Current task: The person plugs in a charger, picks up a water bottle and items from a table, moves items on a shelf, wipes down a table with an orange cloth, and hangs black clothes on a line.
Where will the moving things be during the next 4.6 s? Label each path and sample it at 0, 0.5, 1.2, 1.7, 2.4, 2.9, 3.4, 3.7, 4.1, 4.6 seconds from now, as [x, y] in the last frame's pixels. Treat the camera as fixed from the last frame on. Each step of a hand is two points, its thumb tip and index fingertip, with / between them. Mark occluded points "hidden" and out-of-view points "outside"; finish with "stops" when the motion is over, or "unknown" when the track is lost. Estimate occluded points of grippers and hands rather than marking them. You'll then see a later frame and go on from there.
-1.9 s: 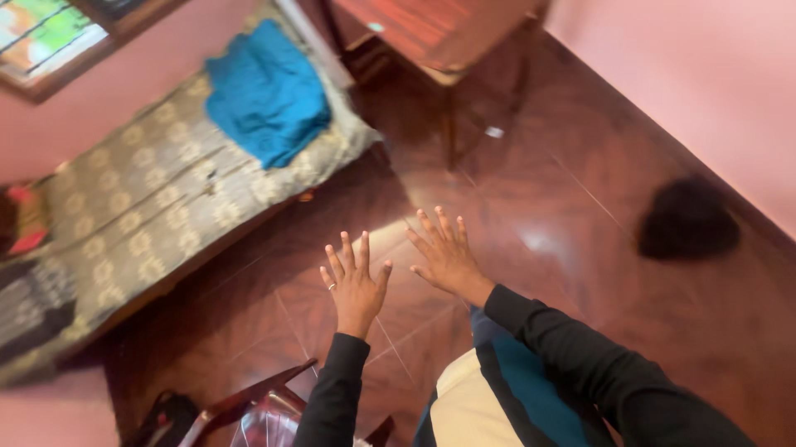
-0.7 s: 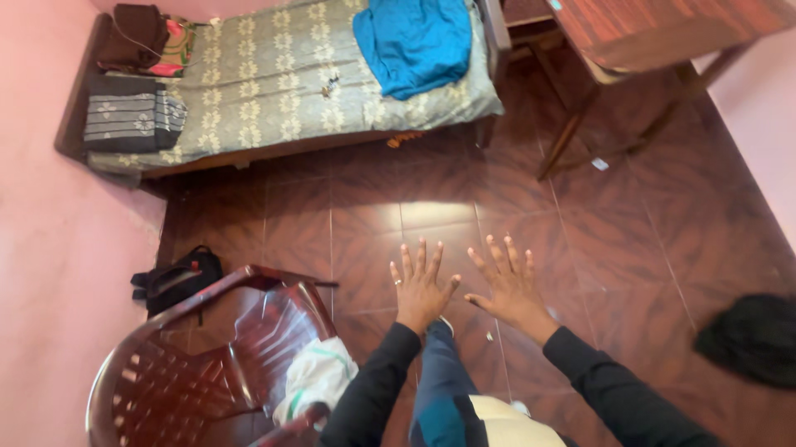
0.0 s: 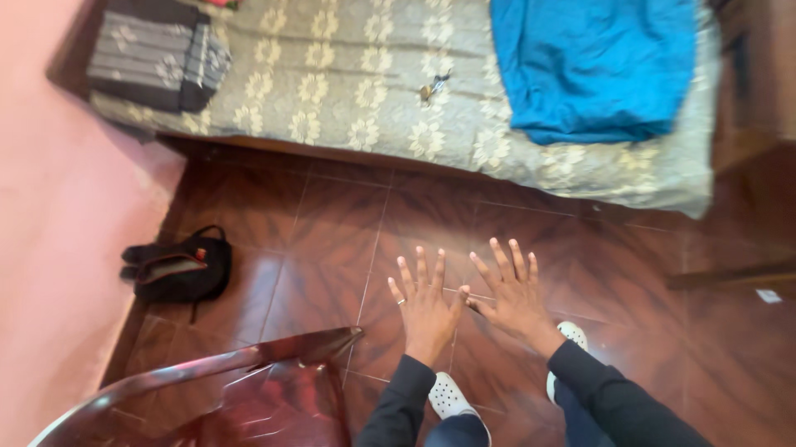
orange cloth: [497, 165] [497, 165] [497, 165] [497, 165] [520, 171] [497, 205] [492, 254] [706, 267] hidden hidden
left hand: [466, 289]/[439, 251] [452, 254]/[433, 230] [458, 246]/[444, 225] [481, 246]/[469, 225] [473, 255]/[460, 236] [457, 260]/[440, 237] [449, 246]/[459, 235] [504, 240]/[513, 220] [792, 327]/[795, 260] outside
right hand: [469, 301]/[474, 256] [451, 259]/[455, 227] [458, 251]/[470, 219] [498, 202]/[508, 187] [499, 199]/[516, 180] [459, 298]/[455, 271] [504, 289]/[505, 260] [656, 257]/[644, 229] outside outside

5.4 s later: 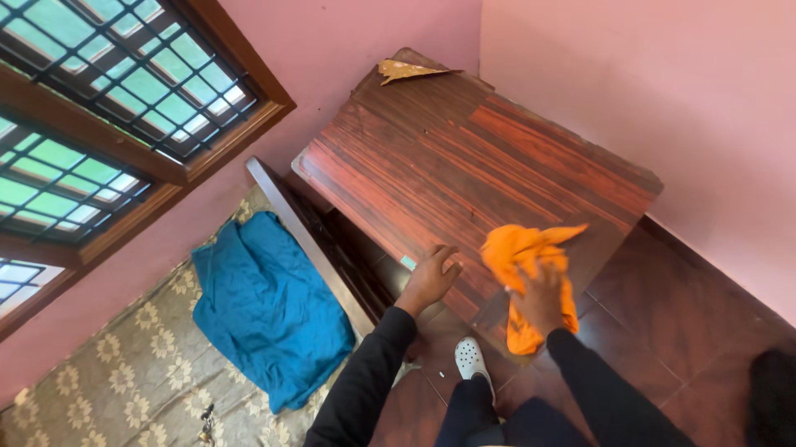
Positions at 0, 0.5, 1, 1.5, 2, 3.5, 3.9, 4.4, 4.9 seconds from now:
orange cloth: [529, 273] [569, 209] [498, 251] [555, 110] [456, 203] [446, 63] [426, 93] [489, 233] [514, 255]
left hand: [459, 267]/[456, 250] [477, 253]/[463, 219] [468, 259]/[457, 243] [475, 244]/[454, 224] [465, 236]/[448, 225] [432, 175]/[411, 172] [429, 180]/[412, 181] [411, 186]/[405, 185] [476, 242]/[464, 236]
right hand: [504, 295]/[511, 268] [564, 231]/[565, 223] [512, 282]/[496, 270] [552, 145]/[560, 130] [481, 239]/[460, 225] [457, 75]/[459, 68] [444, 109]/[433, 93] [479, 230]/[467, 232] [530, 268]/[503, 269]

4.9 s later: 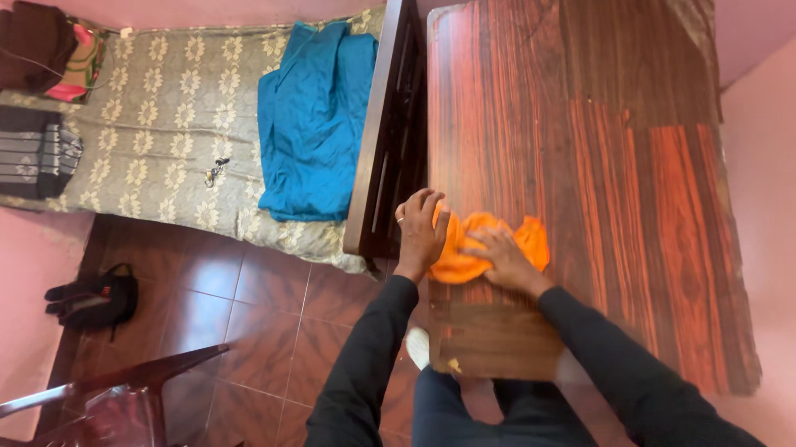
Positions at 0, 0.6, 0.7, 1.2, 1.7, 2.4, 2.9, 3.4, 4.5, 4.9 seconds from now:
orange cloth: [483, 246] [556, 296] [507, 349] [548, 341] [569, 359] [535, 339] [518, 336] [516, 342] [410, 334] [422, 303]
wooden table: [578, 186] [578, 186] [578, 186] [578, 186] [545, 190] [534, 176] [523, 176] [516, 181] [516, 200] [516, 200]
left hand: [446, 209]/[442, 195] [458, 343]/[459, 319] [458, 351]/[463, 327] [451, 361]/[453, 339] [482, 379]/[497, 343] [449, 331]/[467, 310] [431, 326]/[453, 305] [432, 321]/[451, 302] [372, 327]/[377, 308] [351, 303]/[358, 299]
right hand: [488, 267]/[463, 248] [548, 327]/[544, 317] [530, 339]/[522, 330] [536, 327]/[543, 308] [595, 357]/[638, 358] [553, 327]/[546, 316] [534, 323]/[527, 311] [527, 332]/[526, 321] [447, 315]/[440, 305] [488, 272]/[481, 256]

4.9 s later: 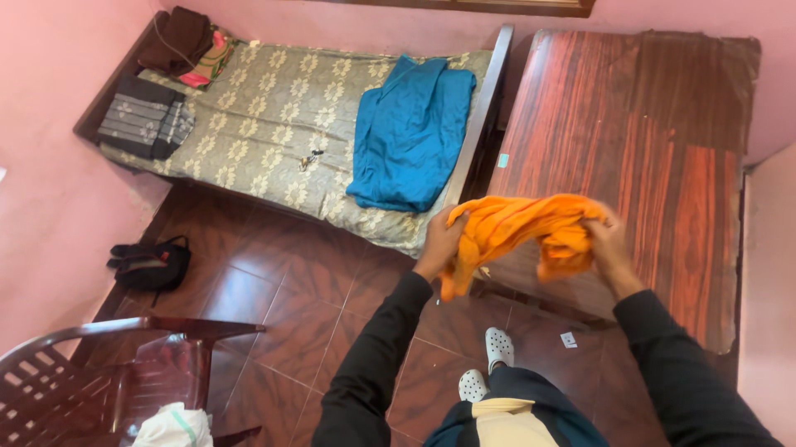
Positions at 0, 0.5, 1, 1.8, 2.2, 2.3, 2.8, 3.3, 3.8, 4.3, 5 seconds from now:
orange cloth: [522, 231] [539, 212] [416, 215] [172, 182] [87, 156] [74, 138] outside outside outside outside outside
left hand: [467, 213]/[470, 214] [518, 188]/[530, 183] [361, 196]/[364, 195] [134, 201]/[140, 205] [71, 149]/[73, 142] [65, 134]/[58, 124] [22, 127]/outside outside outside outside [5, 142]/outside
right hand: [584, 216]/[577, 204] [539, 230]/[566, 177] [452, 177]/[440, 178] [220, 130]/[209, 132] [144, 165]/[120, 139] [131, 162]/[112, 142] [19, 100]/[6, 93] outside outside outside [23, 150]/[5, 133]

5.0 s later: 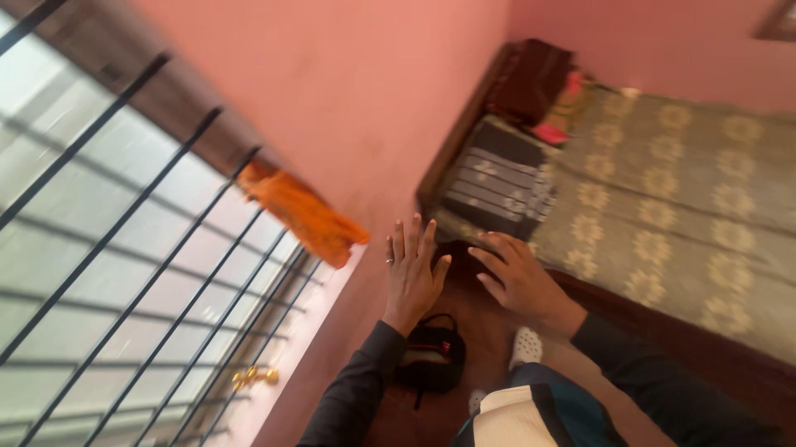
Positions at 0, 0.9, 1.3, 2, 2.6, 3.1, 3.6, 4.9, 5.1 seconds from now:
left hand: [449, 256]/[430, 220] outside outside outside unknown
right hand: [480, 277]/[471, 249] outside outside outside unknown

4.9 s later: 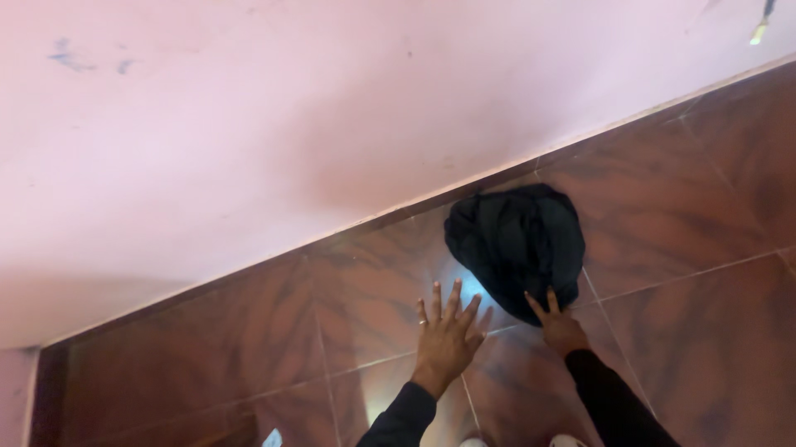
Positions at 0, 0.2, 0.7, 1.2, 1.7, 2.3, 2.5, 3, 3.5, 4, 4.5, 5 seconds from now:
black garment: [516, 251] [514, 256] [505, 268] [411, 329] [358, 367] [385, 407] [372, 437] outside [149, 419] outside hidden hidden
black garment: hidden hidden hidden [474, 247] [487, 240] [543, 331] [563, 365] [548, 353] [429, 302] [391, 106] hidden hidden
left hand: [483, 334]/[476, 294] [479, 340]/[471, 297] [475, 349]/[452, 293] [391, 321]/[382, 308] [368, 352]/[364, 343] [335, 353]/[368, 340] [301, 354]/[344, 337] [193, 398]/[239, 359] outside/[53, 303] unknown
right hand: [550, 326]/[527, 297] [542, 317]/[536, 308] [573, 250]/[568, 225] [488, 304]/[490, 292] [487, 308]/[474, 294] [553, 298]/[563, 275] [561, 309]/[557, 294] [596, 299]/[572, 275] [459, 246]/[440, 213] unknown

